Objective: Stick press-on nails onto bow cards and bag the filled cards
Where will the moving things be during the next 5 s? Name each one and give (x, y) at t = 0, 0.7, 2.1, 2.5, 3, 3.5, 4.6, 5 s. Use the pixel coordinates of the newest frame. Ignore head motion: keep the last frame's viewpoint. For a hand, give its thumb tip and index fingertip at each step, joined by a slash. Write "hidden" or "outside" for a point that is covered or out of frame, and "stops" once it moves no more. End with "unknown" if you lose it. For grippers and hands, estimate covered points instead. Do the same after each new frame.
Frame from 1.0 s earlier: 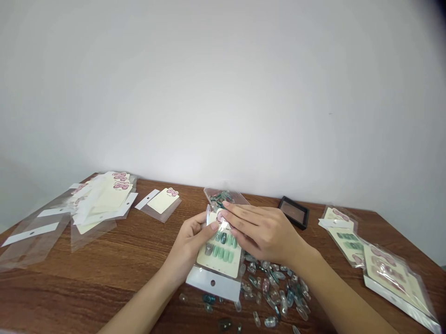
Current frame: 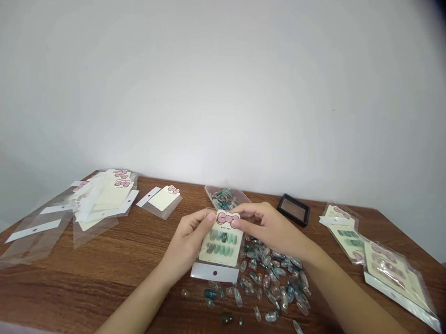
bagged bow card with green nails: (219, 246) (222, 238) (374, 259) stops
cream card with pink bow: (165, 197) (165, 197) (165, 197) (165, 197) (167, 201) (163, 194) (187, 202) (185, 205)
clear bag with white header: (158, 202) (158, 202) (158, 202) (158, 202) (159, 200) (161, 195) (177, 202) (177, 205)
left hand: (216, 216)/(227, 219) (209, 207)/(220, 207) (168, 218)/(164, 211) (168, 218)/(167, 208) (168, 210)/(165, 205) (157, 201)/(159, 201) (179, 221)/(186, 211) (177, 222)/(187, 213)
right hand: (232, 221)/(223, 219) (233, 235)/(224, 206) (385, 264)/(379, 263) (302, 239)/(296, 240) (257, 243)/(253, 246) (204, 245)/(202, 242) (179, 217)/(175, 215) (177, 216)/(173, 219)

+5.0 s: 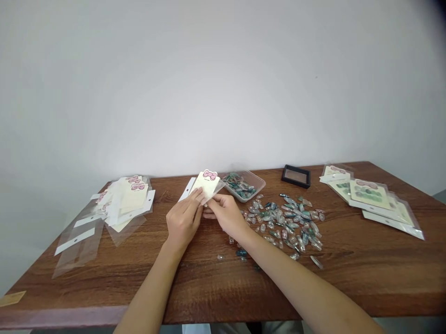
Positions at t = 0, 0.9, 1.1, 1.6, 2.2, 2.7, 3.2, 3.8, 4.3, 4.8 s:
cream card with pink bow: (205, 187) (200, 202) (194, 220) (200, 224) (200, 224) (200, 224) (200, 224) (200, 224) (200, 224) (193, 225)
clear bag with white header: (197, 190) (155, 192) (170, 194) (205, 187) (208, 203) (205, 217) (215, 225) (202, 216) (175, 206) (163, 204)
left hand: (200, 204)/(208, 194) (143, 188)/(150, 185) (168, 192)/(168, 181) (198, 206)/(207, 188) (197, 198)/(198, 194) (198, 198)/(199, 205) (201, 203)/(202, 205) (196, 200)/(194, 198) (164, 194)/(165, 191) (161, 193)/(158, 192)
right hand: (201, 197)/(197, 202) (208, 214)/(205, 220) (204, 224)/(200, 230) (202, 207)/(202, 184) (211, 193)/(206, 197) (211, 193)/(210, 201) (210, 196)/(211, 202) (278, 182)/(274, 189) (249, 222)/(247, 223) (196, 243)/(185, 209)

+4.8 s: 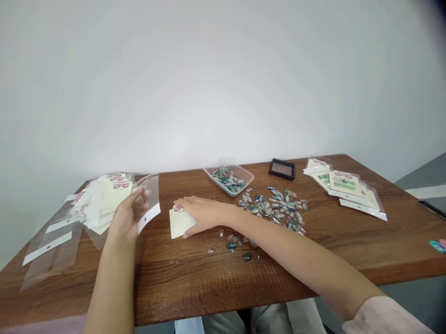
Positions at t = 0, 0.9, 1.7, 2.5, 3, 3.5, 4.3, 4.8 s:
cream card with pink bow: (181, 222) (170, 270) (167, 271) (179, 251) (177, 251) (180, 248) (199, 219) (218, 209)
clear bag with white header: (147, 201) (166, 206) (177, 202) stops
left hand: (146, 191)/(143, 190) (166, 194)/(163, 192) (157, 191)/(155, 194) (156, 190)/(158, 191) (155, 189)/(157, 190) (158, 187)/(161, 188) (186, 196)/(200, 196) unknown
right hand: (185, 239)/(173, 206) (175, 289)/(158, 249) (171, 293)/(152, 249) (191, 268)/(171, 221) (186, 278)/(173, 230) (189, 271)/(176, 220) (203, 243)/(202, 198) (274, 200)/(269, 197)

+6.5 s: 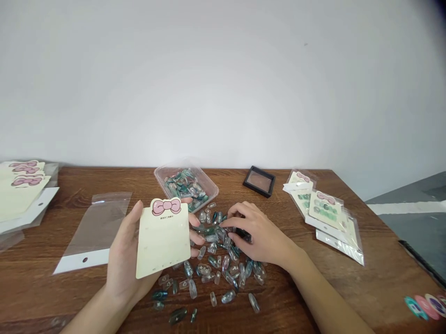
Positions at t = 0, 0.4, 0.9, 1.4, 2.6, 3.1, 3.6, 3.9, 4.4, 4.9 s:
cream card with pink bow: (164, 238) (163, 235) (162, 234) (162, 234) (166, 239) (173, 239) (200, 258) (203, 266) (204, 267) (200, 268)
translucent press-on nail: hidden hidden hidden hidden hidden (231, 205) (207, 254) (197, 262) stops
left hand: (150, 203)/(187, 201) (150, 201)/(186, 200) (149, 199)/(186, 200) (149, 200)/(186, 201) (154, 205)/(190, 206) (158, 204)/(196, 204) (184, 221)/(219, 223) (188, 229)/(220, 230) (187, 231)/(216, 230) (210, 257)/(222, 235)
right hand: (232, 233)/(222, 228) (230, 227)/(230, 229) (235, 223)/(226, 222) (234, 222)/(230, 225) (232, 213)/(228, 209) (234, 209)/(231, 204) (210, 257)/(207, 246) (203, 267)/(198, 256) (202, 265)/(197, 258) (204, 263)/(198, 254)

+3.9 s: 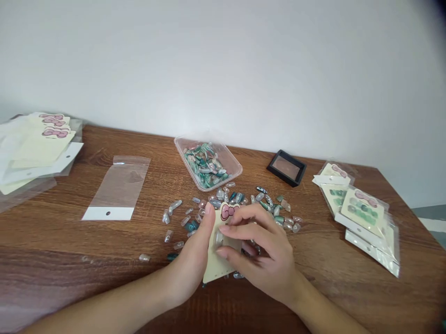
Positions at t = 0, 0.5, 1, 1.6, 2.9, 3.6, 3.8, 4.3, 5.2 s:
cream card with pink bow: (222, 243) (222, 244) (220, 245) (198, 212) (190, 206) stops
left hand: (209, 203)/(242, 211) (206, 206)/(237, 210) (233, 237)/(245, 216) (211, 195)/(209, 170) (193, 186)/(203, 167) (192, 187)/(206, 168) (193, 186)/(205, 167) (192, 187)/(205, 165) (194, 187)/(210, 173)
right hand: (224, 245)/(222, 233) (223, 243)/(219, 235) (225, 241)/(221, 231) (257, 195)/(253, 191) (242, 200)/(237, 192) (248, 208)/(245, 210) (245, 220)/(242, 226) (253, 215)/(244, 220) (255, 208)/(248, 206)

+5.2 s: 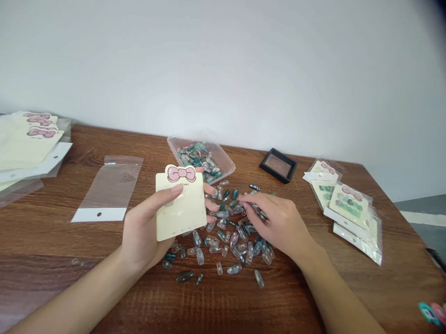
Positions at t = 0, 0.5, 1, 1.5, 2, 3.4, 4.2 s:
cream card with pink bow: (181, 203) (183, 206) (188, 210) (197, 219) (196, 218) (215, 239) (201, 217)
translucent press-on nail: hidden (242, 197) (251, 195) (235, 207) hidden (212, 233) hidden
left hand: (186, 184)/(202, 170) (187, 187)/(202, 169) (192, 191)/(211, 181) (205, 202)/(219, 186) (207, 201)/(222, 187) (206, 195)/(241, 200) (211, 204)/(214, 178)
right hand: (248, 204)/(241, 203) (250, 203)/(247, 201) (250, 204)/(247, 193) (243, 216)/(236, 215) (245, 221)/(232, 217) (221, 241)/(214, 238) (263, 202)/(257, 194)

